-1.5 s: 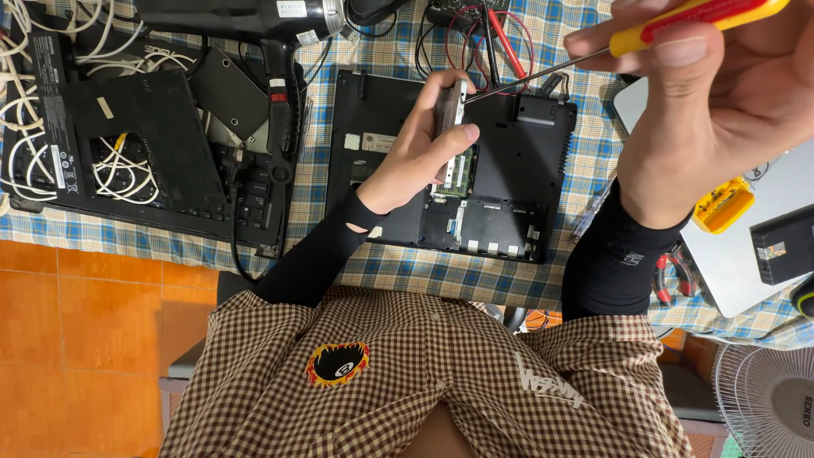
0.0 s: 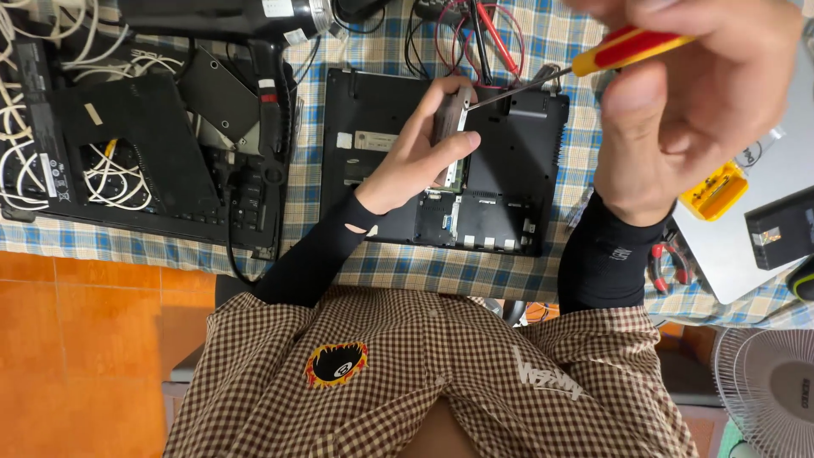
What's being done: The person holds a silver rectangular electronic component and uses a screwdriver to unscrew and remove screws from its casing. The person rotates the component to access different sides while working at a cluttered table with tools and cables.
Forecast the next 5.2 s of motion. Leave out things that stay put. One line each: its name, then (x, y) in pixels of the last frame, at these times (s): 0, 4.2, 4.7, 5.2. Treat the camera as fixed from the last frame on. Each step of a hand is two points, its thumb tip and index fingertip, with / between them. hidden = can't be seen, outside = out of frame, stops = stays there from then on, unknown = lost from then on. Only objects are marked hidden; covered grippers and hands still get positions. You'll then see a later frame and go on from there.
silver rectangular SSD: (453, 127) (429, 105) stops
long screwdriver with yellow and red handle: (585, 65) hidden (596, 98) (595, 90)
left hand: (474, 141)/(475, 93) (451, 112)/(428, 58) (447, 112)/(419, 58) (447, 112)/(414, 58)

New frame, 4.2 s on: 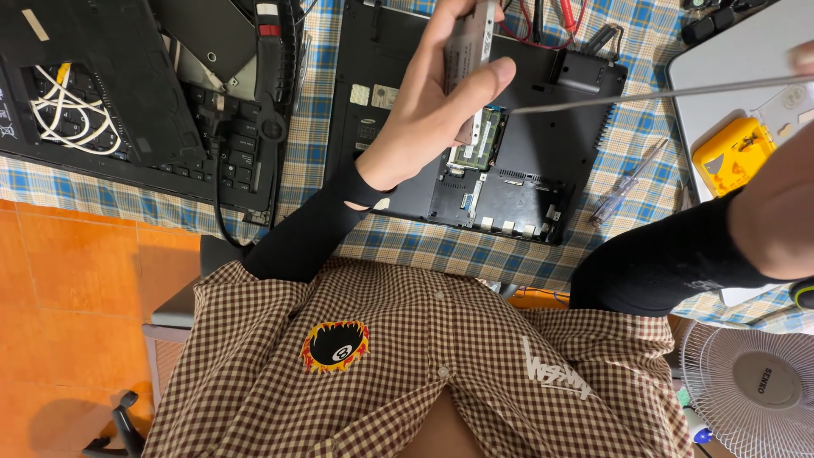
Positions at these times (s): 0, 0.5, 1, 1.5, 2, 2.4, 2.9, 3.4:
silver rectangular SSD: (472, 61) (465, 60) (464, 58) (461, 56) (449, 51) (443, 52) (445, 52) (458, 59)
long screwdriver with yellow and red handle: hidden (696, 86) (698, 75) (692, 76) (673, 100) (671, 104) (668, 100) (672, 95)
left hand: (501, 76)/outside (495, 75)/outside (494, 74)/outside (490, 67)/outside (482, 61)/outside (478, 58)/outside (476, 64)/outside (483, 70)/outside

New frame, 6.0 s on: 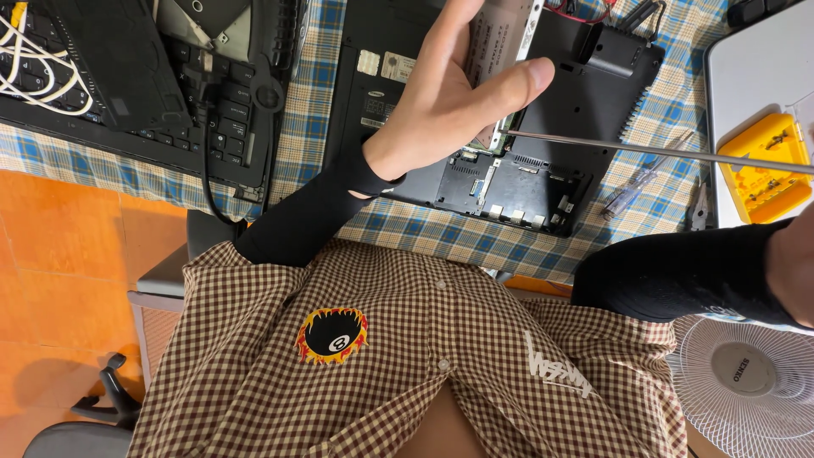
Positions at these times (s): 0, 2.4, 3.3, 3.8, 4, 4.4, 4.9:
silver rectangular SSD: (504, 53) (594, 131) (577, 119) (581, 119) (577, 127) (577, 128) (571, 139)
long screwdriver with yellow and red handle: hidden hidden (799, 143) (772, 147) (791, 138) outside (652, 129)
left hand: (533, 84)/outside (595, 108)/(614, 53) (591, 154)/(618, 67) (593, 162)/(618, 79) (585, 176)/(606, 95) (583, 178)/(609, 97) (583, 180)/(608, 105)

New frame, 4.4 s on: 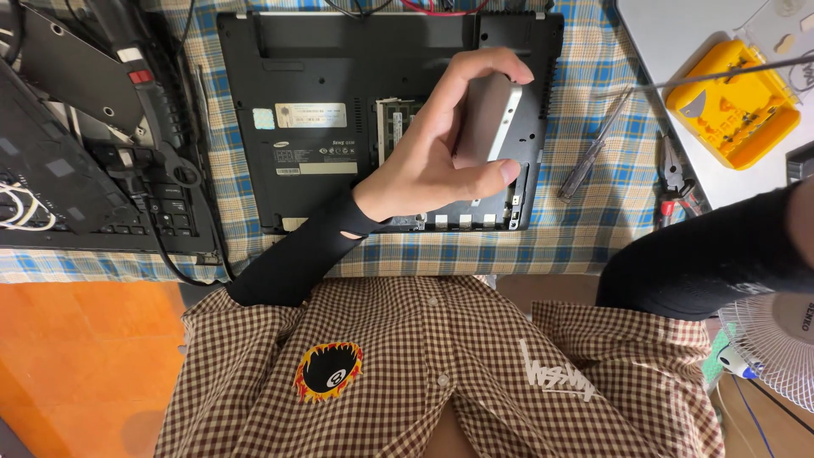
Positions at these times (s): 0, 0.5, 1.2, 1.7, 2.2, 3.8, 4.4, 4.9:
silver rectangular SSD: (487, 127) (482, 141) (477, 135) (475, 134) (485, 143) (495, 151) (499, 161) (502, 159)
long screwdriver with yellow and red handle: (744, 70) (565, 111) (733, 104) (660, 193) (674, 217) (676, 254) (677, 267) (669, 272)
left hand: (509, 177)/(508, 88) (508, 180)/(510, 97) (501, 175)/(501, 99) (502, 161)/(501, 100) (504, 181)/(509, 117) (518, 186)/(519, 125) (515, 189)/(533, 133) (519, 184)/(540, 134)
right hand: (703, 137)/(768, 79) (501, 124)/(515, 95) outside/(793, 133) (799, 260)/(780, 210) (780, 280)/(765, 241) (766, 262)/(773, 260) (754, 272)/(742, 272) (741, 271)/(744, 266)

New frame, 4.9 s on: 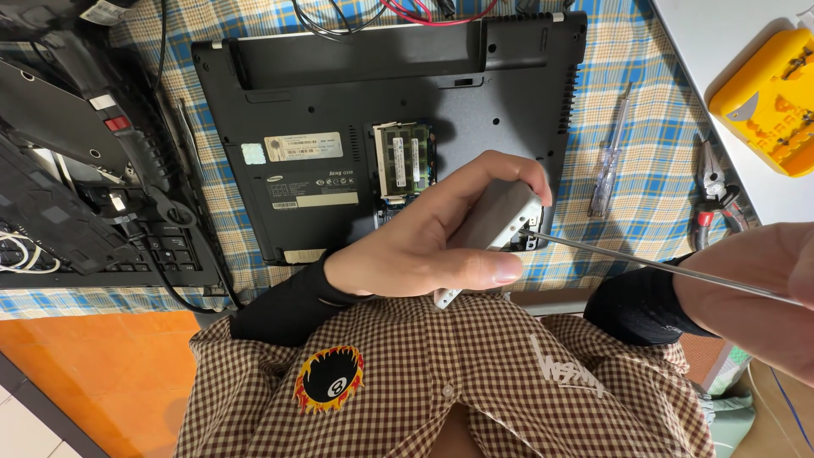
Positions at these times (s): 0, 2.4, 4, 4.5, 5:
silver rectangular SSD: (491, 232) (484, 216) (481, 195) (472, 186) (466, 189)
long screwdriver with yellow and red handle: (719, 280) (709, 298) hidden (701, 273) (722, 267)
left hand: (508, 268)/(539, 196) (508, 262)/(517, 198) (511, 234)/(509, 168) (507, 220)/(497, 159) (503, 222)/(488, 156)
right hand: (811, 283)/outside (810, 318)/(795, 305) unknown

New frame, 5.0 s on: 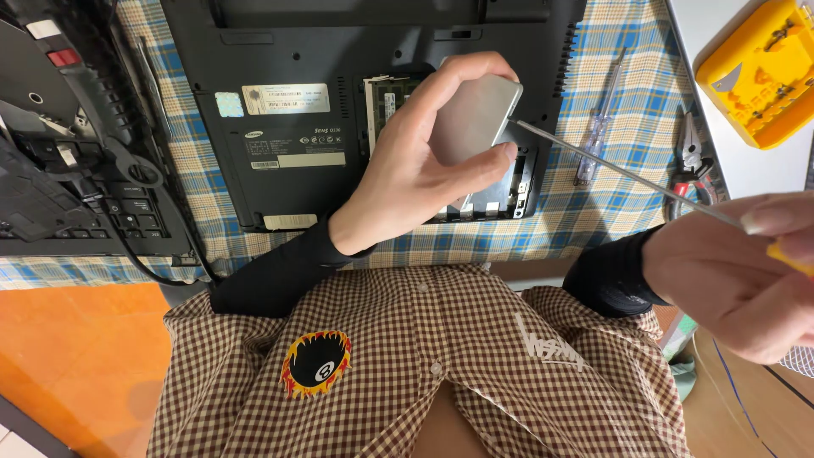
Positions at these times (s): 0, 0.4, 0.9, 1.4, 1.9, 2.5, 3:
long screwdriver with yellow and red handle: (712, 212) (733, 209) (742, 200) (718, 191) (749, 194) (755, 195) (773, 168)
left hand: (513, 162)/(500, 91) (508, 161)/(495, 90) (504, 158)/(491, 95) (504, 154)/(492, 86) (503, 160)/(491, 99) (506, 156)/(494, 92) (498, 154)/(496, 77)
right hand: outside/(781, 266) outside outside/(804, 232) outside outside outside outside

